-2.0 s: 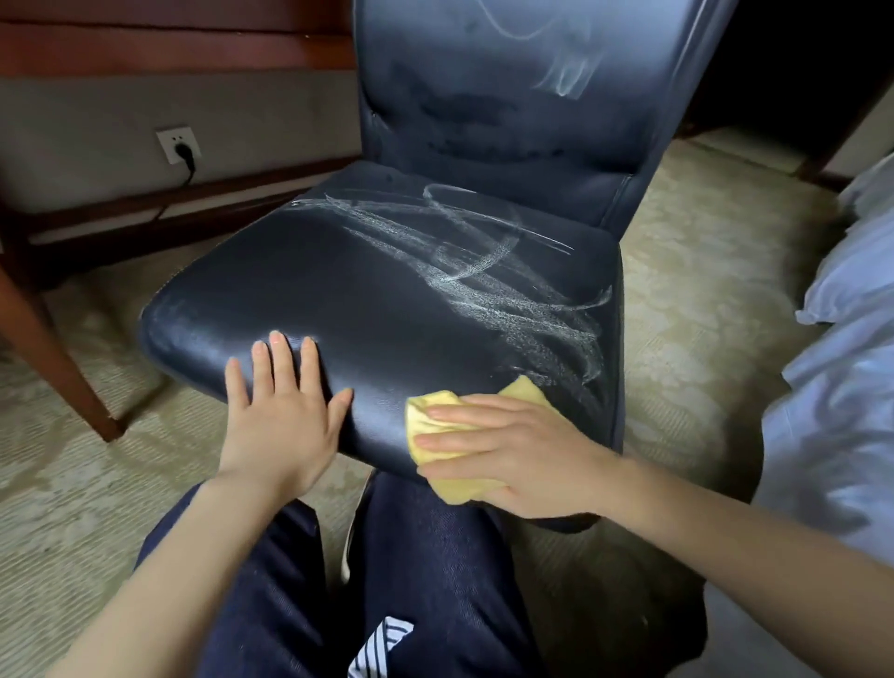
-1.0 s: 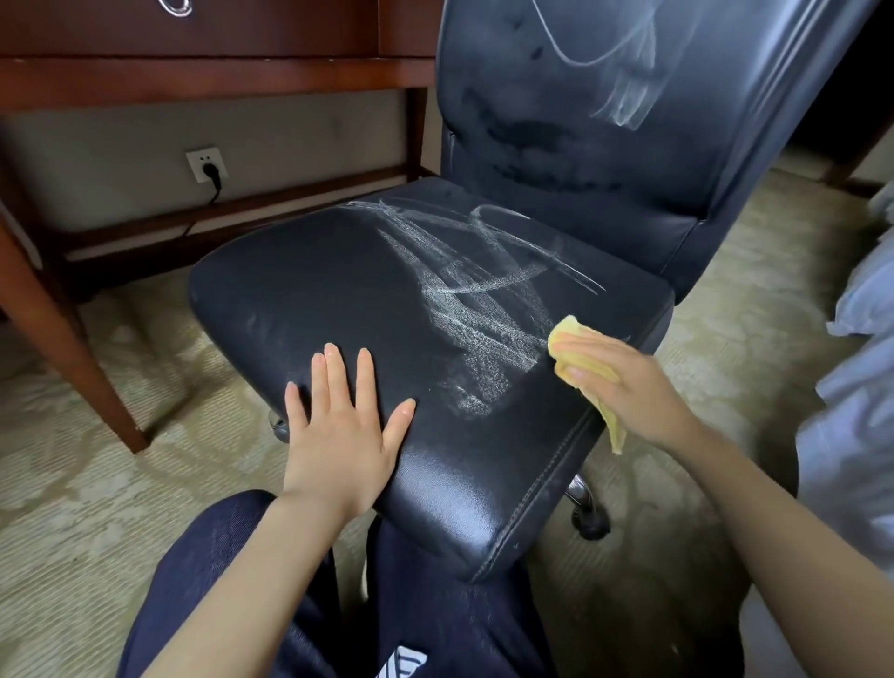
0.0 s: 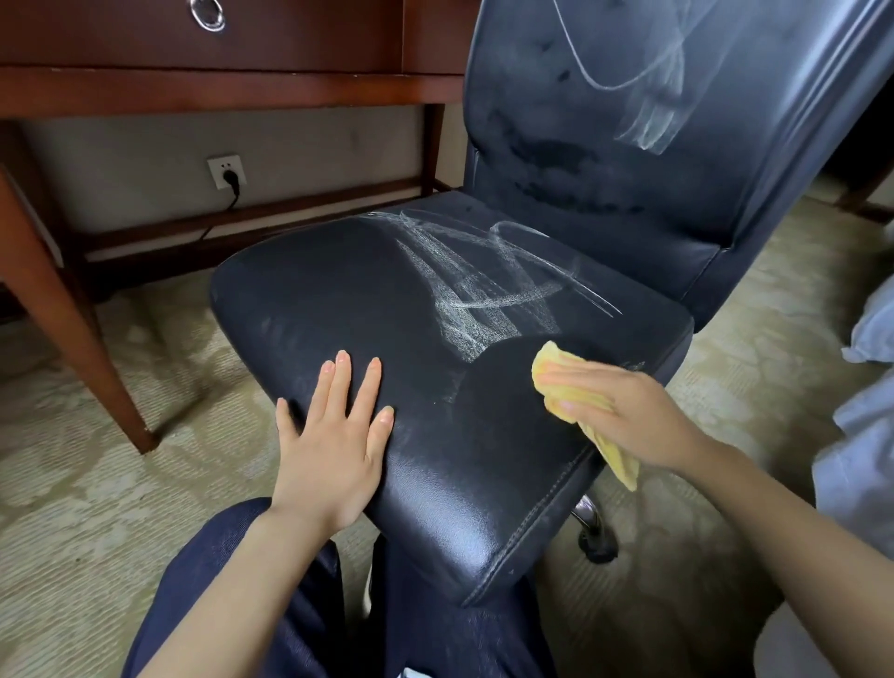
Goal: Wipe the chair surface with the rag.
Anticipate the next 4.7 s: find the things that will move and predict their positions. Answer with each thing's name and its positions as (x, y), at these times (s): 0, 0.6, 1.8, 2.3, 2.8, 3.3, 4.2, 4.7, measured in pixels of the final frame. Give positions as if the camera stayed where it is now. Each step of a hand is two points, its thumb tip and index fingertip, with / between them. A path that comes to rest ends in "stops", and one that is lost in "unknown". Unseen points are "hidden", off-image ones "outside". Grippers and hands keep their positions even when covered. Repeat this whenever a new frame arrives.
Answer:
yellow rag: (577, 401) (456, 371) (492, 364) (567, 387) (486, 299) (501, 355) (423, 281) (499, 330)
black leather swivel chair: (496, 291) (496, 291) (486, 281) (491, 278) (483, 267) (489, 262) (469, 258) (460, 253)
left hand: (380, 410)/(371, 354) (375, 405)/(366, 353) (441, 444)/(418, 417) (391, 342)/(379, 299) (374, 322)/(364, 289) (373, 315)/(367, 314) (333, 272)/(326, 254) (337, 282)/(324, 266)
right hand: (562, 401)/(537, 375) (426, 394)/(397, 363) (465, 379)/(440, 360) (544, 383)/(531, 391) (455, 285)/(449, 286) (479, 357)/(453, 352) (394, 281)/(382, 263) (486, 327)/(465, 309)

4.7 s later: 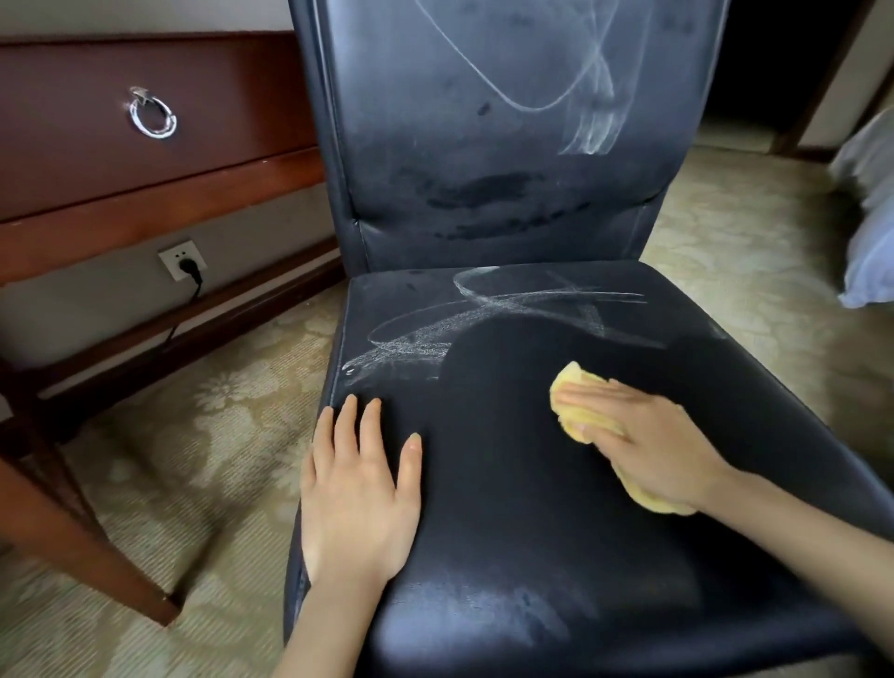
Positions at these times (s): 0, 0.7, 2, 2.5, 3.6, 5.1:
yellow rag: (603, 426) (510, 363) (371, 402) (478, 472) (445, 426) (450, 409)
black leather swivel chair: (531, 343) (516, 370) (497, 356) (497, 356) (497, 356) (506, 348)
left hand: (407, 425)/(371, 395) (452, 495)/(434, 447) (389, 493)/(349, 452) (412, 469)/(341, 439) (422, 462)/(362, 437) (391, 427)/(355, 392)
right hand: (584, 423)/(552, 406) (473, 356)/(462, 338) (347, 421)/(317, 412) (475, 482)/(426, 493) (438, 460)/(395, 437) (436, 433)/(397, 411)

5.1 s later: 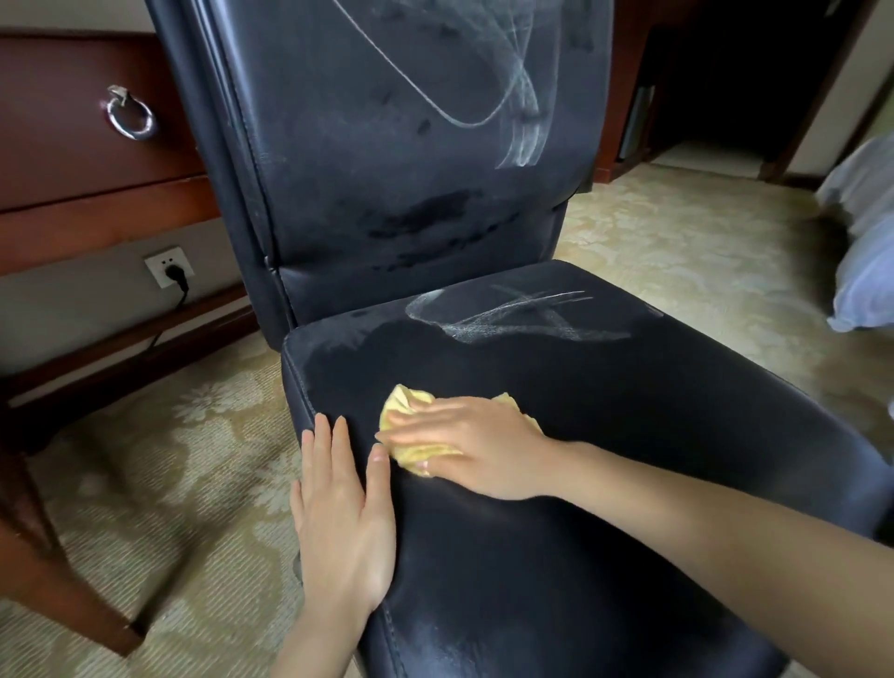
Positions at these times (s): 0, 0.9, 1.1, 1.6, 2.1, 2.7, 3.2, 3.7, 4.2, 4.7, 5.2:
yellow rag: (436, 429) (703, 362) (723, 381) (761, 503) (708, 604) (788, 414) (708, 561) (787, 464) (712, 464) (697, 482) (697, 505)
black leather swivel chair: (496, 366) (499, 370) (508, 374) (536, 371) (575, 401) stops
left hand: (371, 447)/(336, 409) (381, 437)/(337, 402) (374, 405)/(338, 369) (638, 477)/(594, 399) (607, 502)/(555, 404) (553, 488)/(524, 403) (542, 493)/(520, 411) (542, 490)/(519, 412) (547, 481)/(513, 405) (554, 488)/(553, 449) (668, 480)/(715, 500)
right hand: (420, 455)/(380, 430) (687, 355)/(674, 338) (700, 369)/(683, 354) (725, 486)/(694, 434) (713, 653)/(656, 582) (777, 420)/(758, 397) (671, 582)/(641, 529) (771, 476)/(758, 438) (654, 450)/(637, 427) (733, 419)/(667, 411) (713, 431)/(677, 411)

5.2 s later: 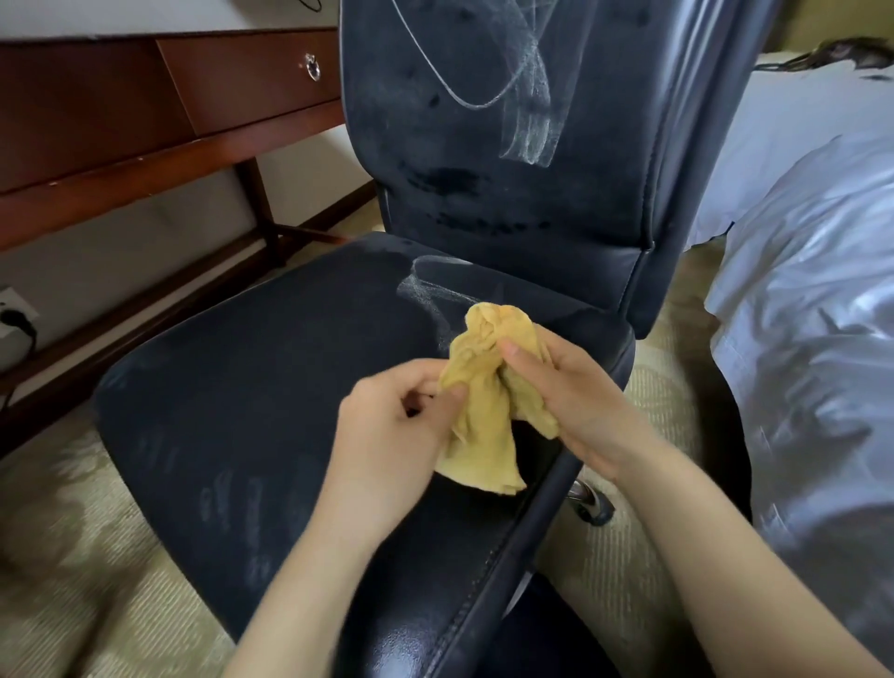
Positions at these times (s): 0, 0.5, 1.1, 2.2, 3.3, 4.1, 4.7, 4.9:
yellow rag: (489, 397) (465, 423) (426, 438) (458, 439) (465, 325) (493, 375) (477, 334) (479, 381)
left hand: (459, 383)/(486, 387) (415, 389)/(445, 400) (399, 374)/(430, 368) (373, 425)/(383, 424) (474, 253)/(459, 250) (429, 381)/(398, 342) (414, 384)/(390, 336) (408, 388)/(389, 338)
right hand: (498, 339)/(476, 331) (521, 361)/(521, 355) (434, 393)/(435, 385) (510, 402)/(491, 386) (477, 280)/(446, 256) (464, 407)/(437, 362) (432, 344)/(423, 319) (432, 399)/(415, 360)

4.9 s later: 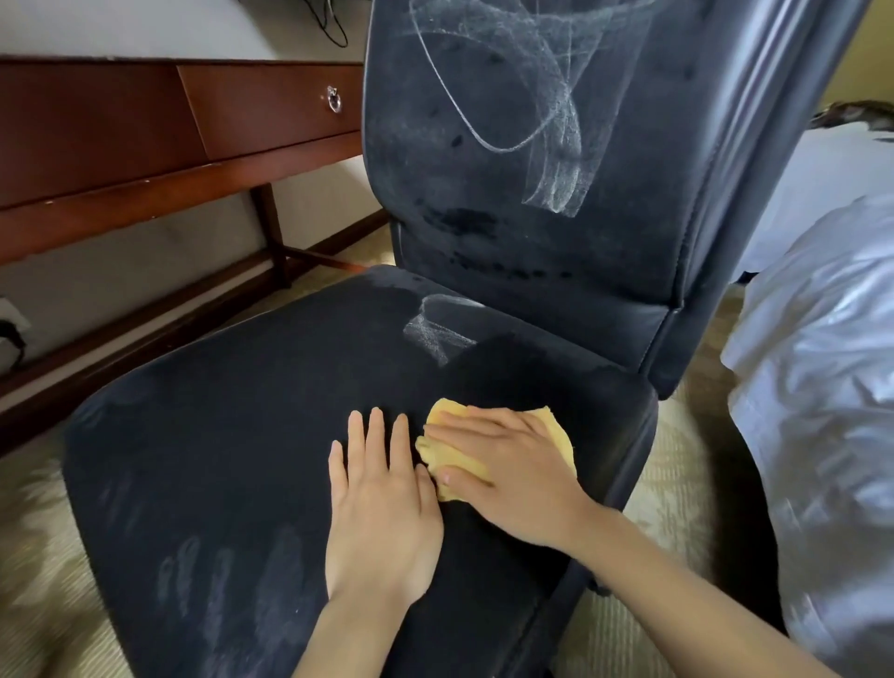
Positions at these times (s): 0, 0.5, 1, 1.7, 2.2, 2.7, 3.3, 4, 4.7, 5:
yellow rag: (489, 447) (613, 388) (476, 366) (623, 440) (607, 483) (539, 513) (504, 343) (502, 386) (476, 315) (429, 345)
black leather swivel chair: (419, 391) (417, 400) (414, 400) (418, 404) (415, 408) (420, 409) (419, 406) (439, 405) (437, 395) (446, 397)
left hand: (410, 453)/(392, 393) (422, 460)/(401, 403) (406, 450)/(387, 398) (385, 457)/(374, 406) (387, 456)/(374, 406) (383, 458)/(373, 407) (379, 450)/(369, 397) (369, 450)/(352, 398) (373, 453)/(363, 398) (377, 454)/(371, 403)
right hand: (436, 466)/(419, 417) (590, 387)/(582, 377) (434, 371)/(428, 355) (605, 445)/(594, 411) (594, 487)/(582, 463) (502, 510)/(485, 466) (474, 323)/(478, 318) (480, 390)/(457, 368) (453, 315)/(448, 297) (395, 355)/(381, 337)

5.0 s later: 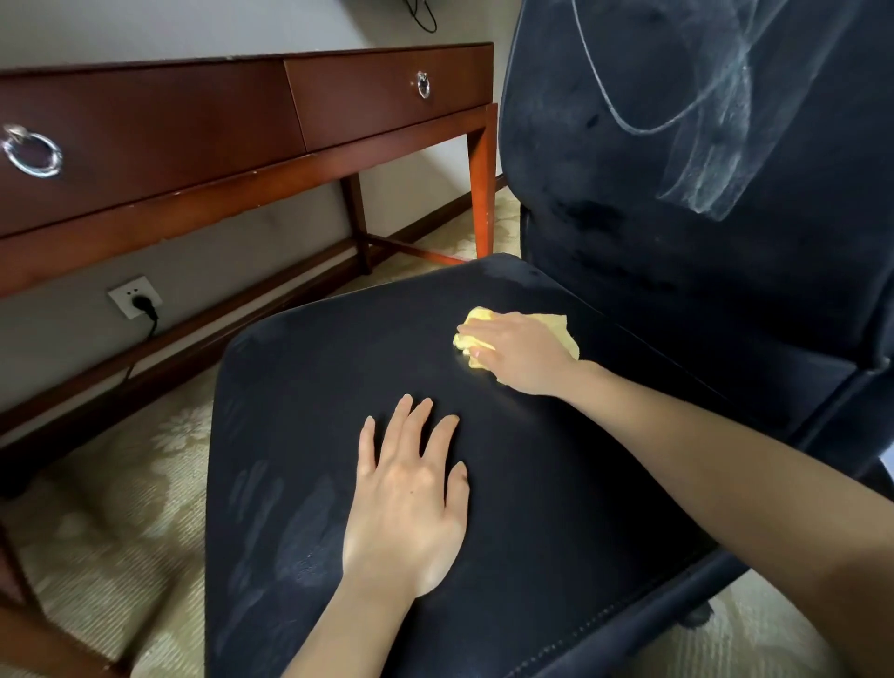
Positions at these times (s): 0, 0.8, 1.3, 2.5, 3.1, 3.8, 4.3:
yellow rag: (510, 338) (625, 608) (476, 395) (660, 428) (644, 613) (767, 466) (717, 537)
black leather swivel chair: (531, 396) (515, 412) (500, 417) (481, 412) (460, 404) (455, 408) (426, 436)
left hand: (456, 449)/(451, 395) (417, 447)/(432, 403) (311, 491)/(317, 442) (524, 672)/(483, 585) outside/(476, 588) outside/(548, 612) (511, 671)/(497, 562)
right hand: (474, 346)/(461, 327) (604, 671)/(534, 621) (430, 387)/(420, 370) (624, 426)/(603, 394) (591, 643)/(568, 572) (747, 454)/(738, 415) (695, 543)/(705, 494)

